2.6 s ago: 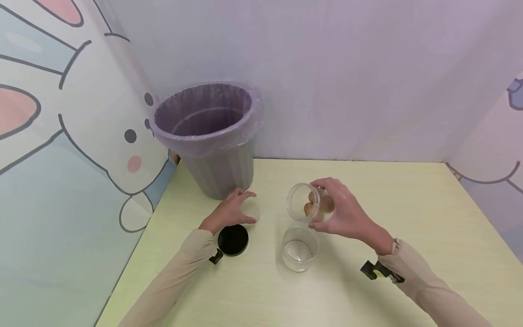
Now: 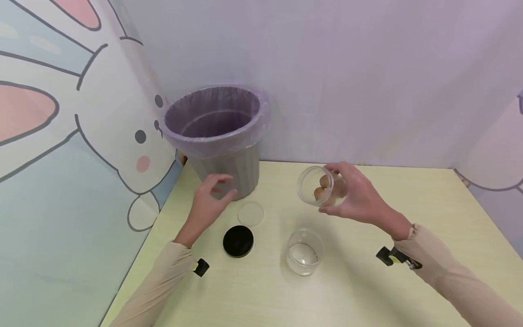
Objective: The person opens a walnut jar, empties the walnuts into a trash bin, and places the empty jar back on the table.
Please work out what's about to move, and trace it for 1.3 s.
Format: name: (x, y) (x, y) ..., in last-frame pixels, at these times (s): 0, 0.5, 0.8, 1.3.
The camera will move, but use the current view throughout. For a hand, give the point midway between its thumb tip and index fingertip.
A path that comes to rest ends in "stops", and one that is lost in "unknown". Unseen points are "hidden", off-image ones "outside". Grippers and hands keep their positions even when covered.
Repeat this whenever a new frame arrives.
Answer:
clear plastic jar: (320, 186) (319, 173) (314, 167) (308, 153)
left hand: (232, 186) (205, 172) (190, 162) (184, 144)
right hand: (325, 191) (324, 179) (319, 172) (312, 158)

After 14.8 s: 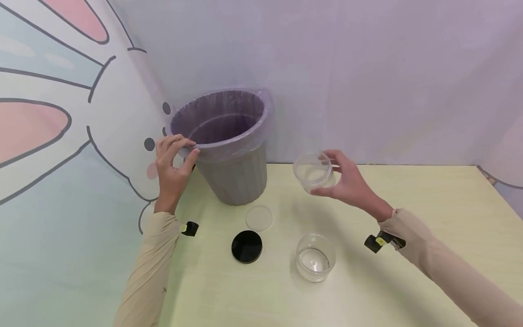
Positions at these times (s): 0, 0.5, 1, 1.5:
clear plastic jar: (315, 172) (313, 183) (311, 194) (310, 203)
right hand: (318, 174) (317, 185) (315, 197) (314, 206)

